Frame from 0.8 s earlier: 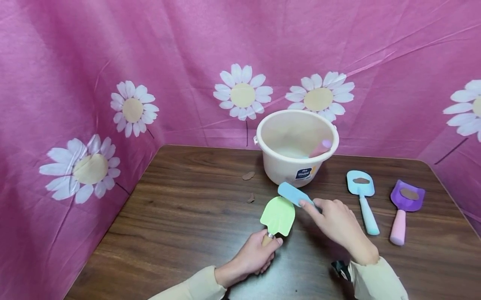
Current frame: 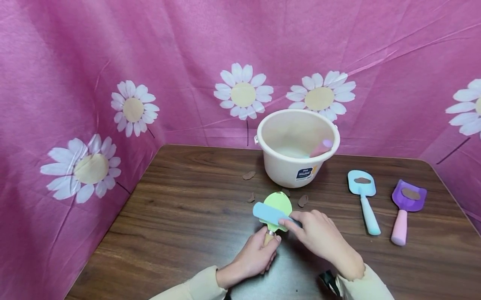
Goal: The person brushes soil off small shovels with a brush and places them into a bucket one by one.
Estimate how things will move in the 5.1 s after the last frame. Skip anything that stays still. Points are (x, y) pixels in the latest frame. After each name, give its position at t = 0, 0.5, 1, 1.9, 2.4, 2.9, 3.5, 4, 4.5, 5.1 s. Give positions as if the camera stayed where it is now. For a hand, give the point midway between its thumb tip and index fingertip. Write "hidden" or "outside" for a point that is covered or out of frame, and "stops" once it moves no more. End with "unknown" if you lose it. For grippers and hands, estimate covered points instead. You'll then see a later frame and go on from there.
green trowel with wooden handle: (274, 225) (275, 225) (275, 212) (273, 220) (268, 220) (275, 225) stops
light blue brush: (277, 217) (294, 199) (271, 220) (294, 195) (284, 210) (297, 195) (277, 214) (297, 194) (279, 212) (300, 196)
right hand: (291, 227) (305, 212) (286, 231) (305, 206) (297, 219) (307, 201) (289, 221) (306, 201) (293, 218) (311, 202)

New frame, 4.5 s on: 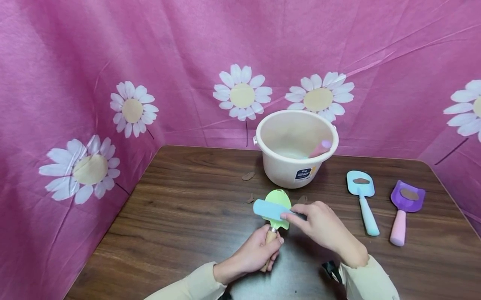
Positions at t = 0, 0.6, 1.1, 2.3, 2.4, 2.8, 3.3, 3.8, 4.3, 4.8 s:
green trowel with wooden handle: (275, 223) (276, 225) (267, 221) (274, 223) (275, 224) (276, 226) (278, 221) (267, 212) (265, 214) (255, 175)
light blue brush: (278, 212) (299, 196) (281, 214) (278, 217) (280, 213) (294, 197) (305, 191) (292, 202) (289, 208) (306, 207)
left hand: (288, 245) (288, 248) (282, 240) (287, 247) (287, 247) (288, 251) (285, 242) (269, 231) (271, 226) (257, 196)
right hand: (292, 218) (310, 203) (296, 220) (294, 224) (295, 222) (307, 205) (317, 200) (307, 213) (305, 219) (322, 217)

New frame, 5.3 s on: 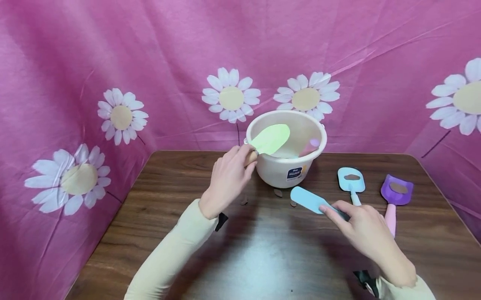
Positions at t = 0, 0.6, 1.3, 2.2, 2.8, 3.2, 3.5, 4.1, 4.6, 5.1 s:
green trowel with wooden handle: (265, 143) (279, 136) (275, 155) stops
light blue brush: (316, 204) (334, 206) (349, 202) (397, 187) (391, 186) (387, 185) (385, 187) (388, 188) (387, 187) (374, 185)
light blue shovel: (354, 193) (354, 193) (354, 193) (354, 193) (355, 194) (355, 194) (352, 192) (343, 192) (332, 191) (307, 214)
left hand: (258, 157) (273, 142) (264, 135) (341, 194) (366, 222) (372, 225) (365, 221) (345, 212) (337, 219) (301, 235)
right hand: (332, 213) (347, 213) (366, 212) (414, 201) (408, 200) (404, 201) (402, 202) (405, 204) (404, 203) (393, 202)

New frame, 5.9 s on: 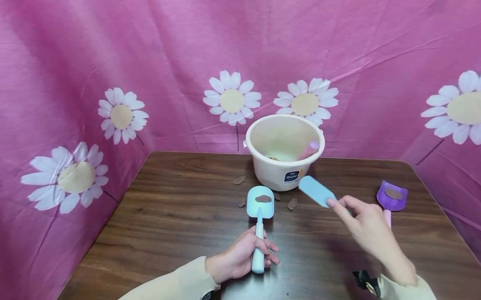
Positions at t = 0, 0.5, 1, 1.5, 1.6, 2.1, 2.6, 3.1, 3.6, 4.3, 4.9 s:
light blue brush: (324, 197) (273, 217) (272, 217) (276, 210) (275, 208) (276, 203) (283, 191) (270, 219) (275, 210) (271, 218) (281, 199)
light blue shovel: (260, 221) (262, 226) (261, 227) (262, 230) (262, 230) (263, 231) (265, 235) (259, 232) (262, 235) (262, 227) (269, 228)
left hand: (272, 247) (276, 249) (274, 254) (271, 258) (271, 258) (272, 259) (273, 262) (269, 259) (269, 265) (274, 253) (280, 256)
right hand: (340, 211) (293, 227) (290, 228) (296, 220) (295, 218) (296, 213) (300, 205) (291, 225) (295, 219) (292, 224) (300, 210)

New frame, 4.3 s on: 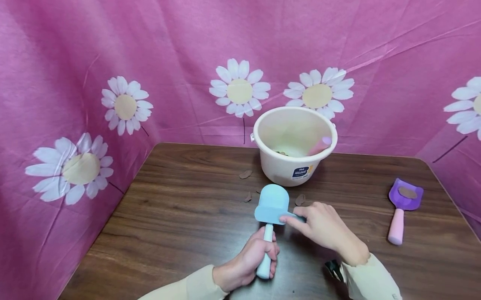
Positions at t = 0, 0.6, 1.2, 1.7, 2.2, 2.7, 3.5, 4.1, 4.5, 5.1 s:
light blue brush: (279, 216) (289, 196) (281, 214) (292, 194) (304, 185) (308, 184) (284, 217) (285, 212) (286, 207) (291, 197)
light blue shovel: (270, 225) (276, 227) (274, 224) (277, 229) (276, 225) (271, 218) (273, 227) (272, 230) (272, 231) (277, 235)
left hand: (281, 252) (287, 256) (287, 254) (288, 260) (288, 250) (280, 237) (286, 245) (285, 253) (285, 256) (289, 261)
right hand: (300, 224) (310, 209) (302, 224) (313, 209) (321, 200) (325, 199) (305, 227) (305, 224) (306, 220) (310, 211)

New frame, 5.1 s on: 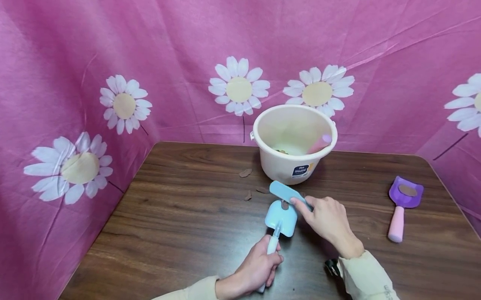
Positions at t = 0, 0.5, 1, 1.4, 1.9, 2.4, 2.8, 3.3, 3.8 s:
light blue brush: (291, 196) (287, 205) (284, 217) (300, 197) (275, 220) (294, 197) (305, 189) (286, 214) (296, 189)
light blue shovel: (277, 234) (274, 232) (269, 230) (271, 230) (272, 228) (271, 230) (269, 222) (265, 219) (273, 223)
left hand: (289, 260) (286, 255) (281, 255) (281, 257) (283, 253) (279, 256) (281, 246) (277, 245) (283, 249)
right hand: (310, 210) (308, 216) (306, 228) (318, 211) (298, 230) (312, 213) (320, 208) (306, 227) (314, 207)

